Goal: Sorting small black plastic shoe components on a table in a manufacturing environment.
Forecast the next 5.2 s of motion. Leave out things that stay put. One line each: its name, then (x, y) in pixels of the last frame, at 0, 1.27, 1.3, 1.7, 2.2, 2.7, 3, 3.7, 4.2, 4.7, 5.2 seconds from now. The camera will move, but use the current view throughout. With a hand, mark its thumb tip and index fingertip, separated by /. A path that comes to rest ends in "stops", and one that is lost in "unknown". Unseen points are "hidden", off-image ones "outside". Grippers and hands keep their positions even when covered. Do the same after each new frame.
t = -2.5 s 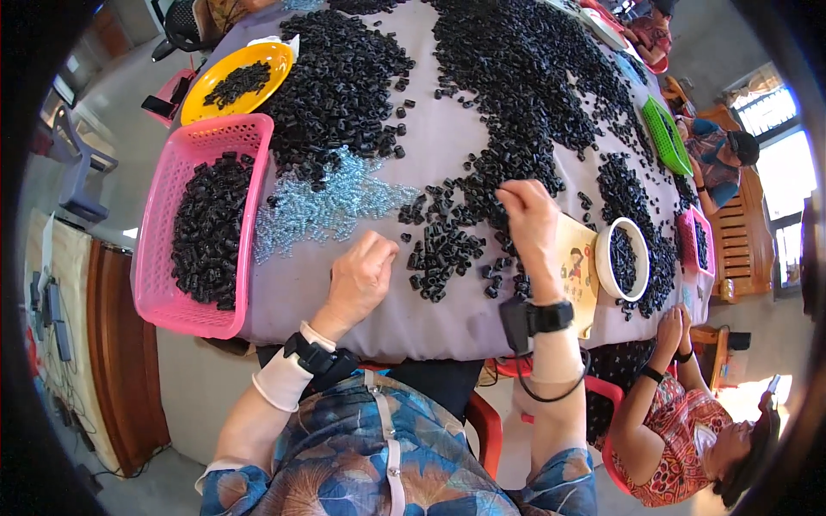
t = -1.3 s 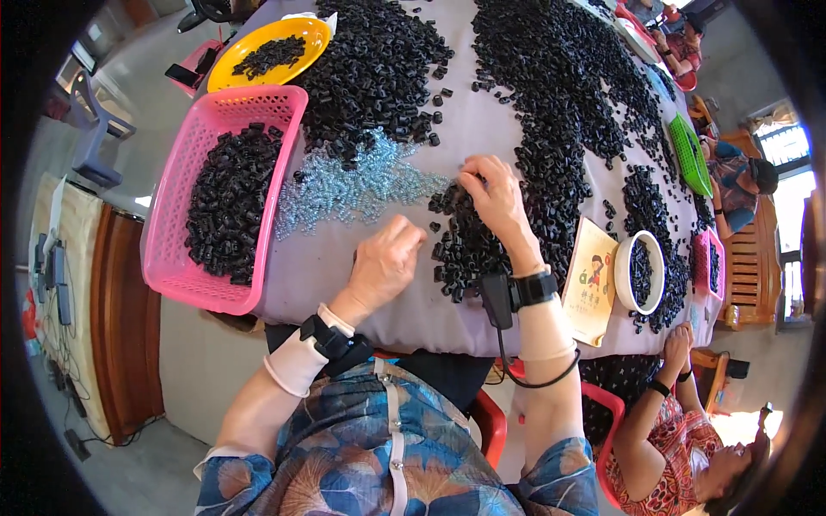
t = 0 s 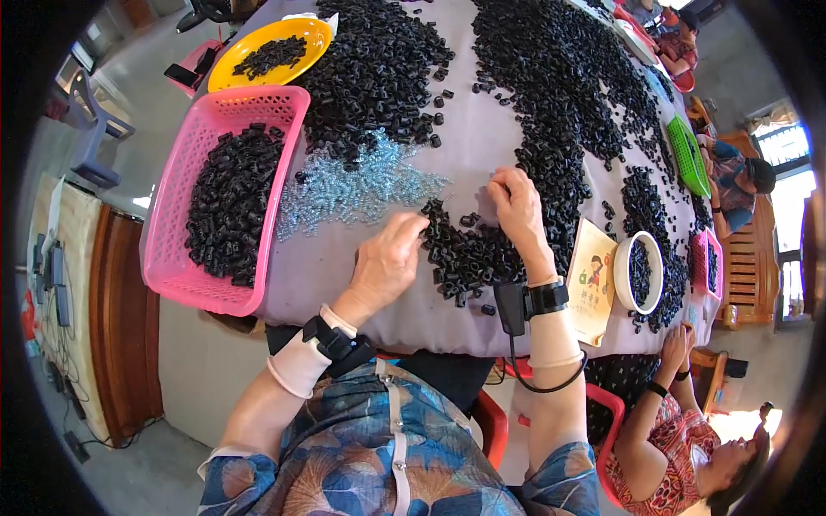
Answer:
left hand: (415, 242)/(424, 222) (413, 240)/(419, 227) (413, 239)/(419, 227) (410, 239)/(418, 226) (413, 237)/(418, 232) (459, 306)/(467, 290) (451, 291)/(458, 279) (480, 307)/(484, 297) (432, 288)/(433, 274) stops
right hand: (491, 185)/(495, 182) (497, 204)/(500, 200) (491, 208)/(493, 205) (520, 222)/(523, 221) (516, 230)/(518, 228) (496, 291)/(496, 294) (509, 285)/(506, 283) (504, 298)/(502, 289) (474, 292)/(473, 280) (446, 286)/(446, 275) (437, 290)/(437, 281)

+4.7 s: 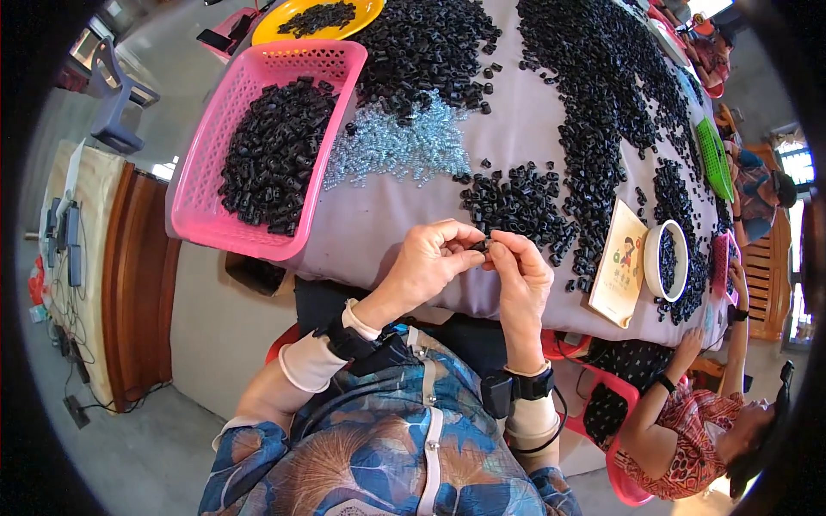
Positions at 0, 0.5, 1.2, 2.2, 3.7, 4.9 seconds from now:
small black plastic shell: (479, 245) (476, 246) (448, 203) (450, 217) stops
left hand: (478, 256)/(480, 239) (477, 253)/(477, 240) (446, 210)/(446, 206) (448, 224)/(449, 215) (451, 225)/(454, 215) (442, 210)/(449, 203)
right hand: (494, 247)/(494, 236) (484, 251)/(485, 242) (527, 248)/(529, 239) (515, 255)/(519, 245) (459, 185)/(459, 176) (454, 225)/(458, 221)

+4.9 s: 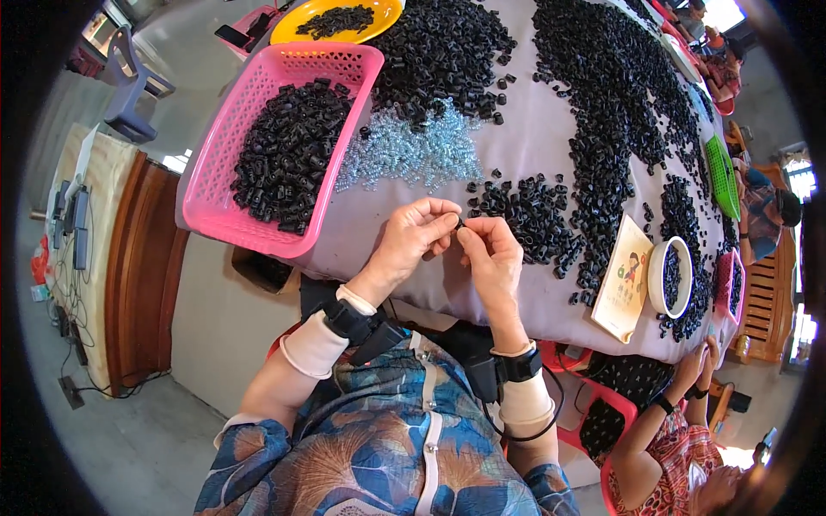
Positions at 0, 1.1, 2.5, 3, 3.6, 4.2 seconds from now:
left hand: (450, 217)/(457, 211) (447, 221)/(450, 209) (313, 130)/(297, 110) (473, 227)/(470, 222) (467, 225)/(460, 215) (458, 228)/(464, 220)
right hand: (461, 232)/(465, 229) (444, 239)/(447, 217) (530, 222)/(522, 214) unknown

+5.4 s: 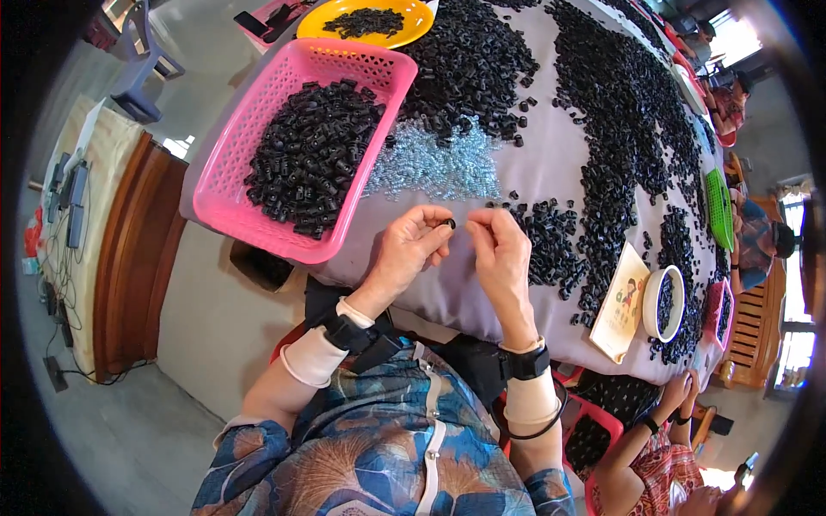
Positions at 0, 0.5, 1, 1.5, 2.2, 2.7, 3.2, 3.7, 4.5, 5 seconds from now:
small black plastic shell: (449, 223) (464, 245) (461, 243) (462, 241) (464, 240) (463, 240) (461, 242) (461, 247) (468, 251) (455, 239)
small black plastic cap: hidden hidden hidden (488, 226) (478, 240) (468, 241) (466, 245) (463, 249) (471, 253) (458, 246)
left hand: (446, 226)/(450, 216) (457, 247)/(464, 240) (455, 242)/(461, 239) (454, 242)/(461, 235) (456, 239)/(465, 234) (457, 235)/(462, 230) (455, 238)/(459, 233) (455, 240)/(457, 228) (464, 250)/(469, 230) (451, 234)/(452, 218)
right hand: (478, 228)/(477, 217) (473, 250)/(473, 243) (485, 254)/(481, 238) (503, 226)/(495, 216) (484, 242)/(483, 234) (474, 246)/(472, 240) (464, 251)/(468, 246) (450, 256)/(452, 232) (459, 259)/(458, 245) (472, 264)/(474, 245)

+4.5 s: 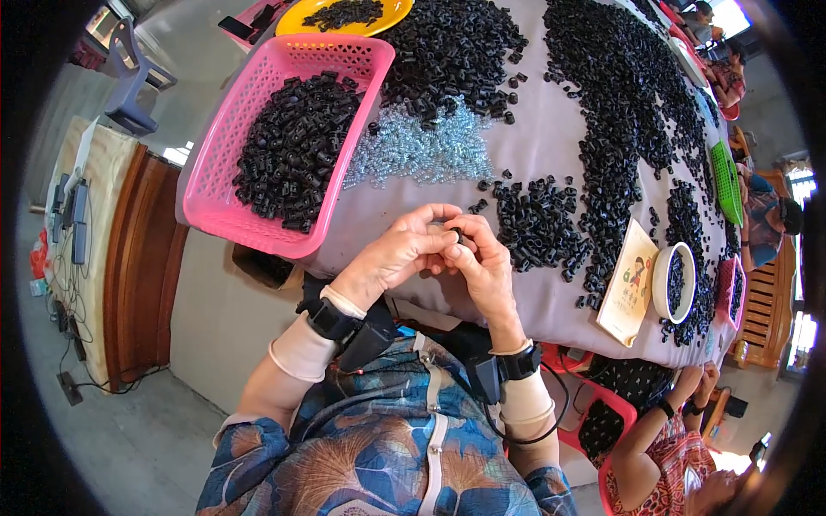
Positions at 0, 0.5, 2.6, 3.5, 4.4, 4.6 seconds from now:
small black plastic shell: (460, 235) (443, 223) hidden hidden hidden hidden
small black plastic cap: (462, 237) (446, 230) hidden hidden hidden hidden
left hand: (454, 235)/(460, 213) (437, 219)/(439, 202) (425, 209)/(424, 205) (422, 205)/(425, 198) (440, 210)/(442, 209) (446, 220)/(447, 220)
right hand: (449, 244)/(449, 229) (464, 249)/(465, 228) (456, 183)/(457, 179) (455, 199)/(447, 192) (458, 230)/(458, 221) (466, 240)/(464, 232)

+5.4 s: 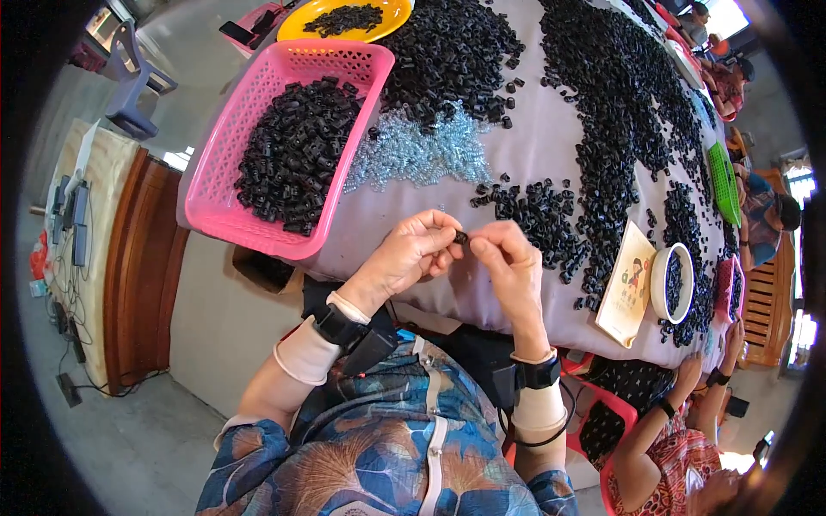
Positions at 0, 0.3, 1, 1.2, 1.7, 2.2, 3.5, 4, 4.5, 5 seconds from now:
small black plastic cap: hidden hidden (475, 233) (471, 233) (470, 236) (468, 236) (463, 245) (466, 247) (473, 245) hidden
left hand: (452, 230)/(458, 230) (442, 219)/(452, 220) (447, 223)/(458, 221) (449, 225)/(460, 223) (456, 227)/(466, 226) (457, 229)/(465, 225) (456, 242)/(458, 226) (458, 239)/(456, 226) (464, 245)/(464, 229) (323, 130)/(316, 130)
right hand: (473, 244)/(475, 238) (484, 206)/(478, 196) (478, 236)/(478, 228) (474, 236)/(476, 230) (472, 241)/(474, 239) (465, 244)/(471, 242) (452, 256)/(451, 231) (455, 255)/(452, 230) (464, 252)/(458, 237) (449, 218)/(454, 207)

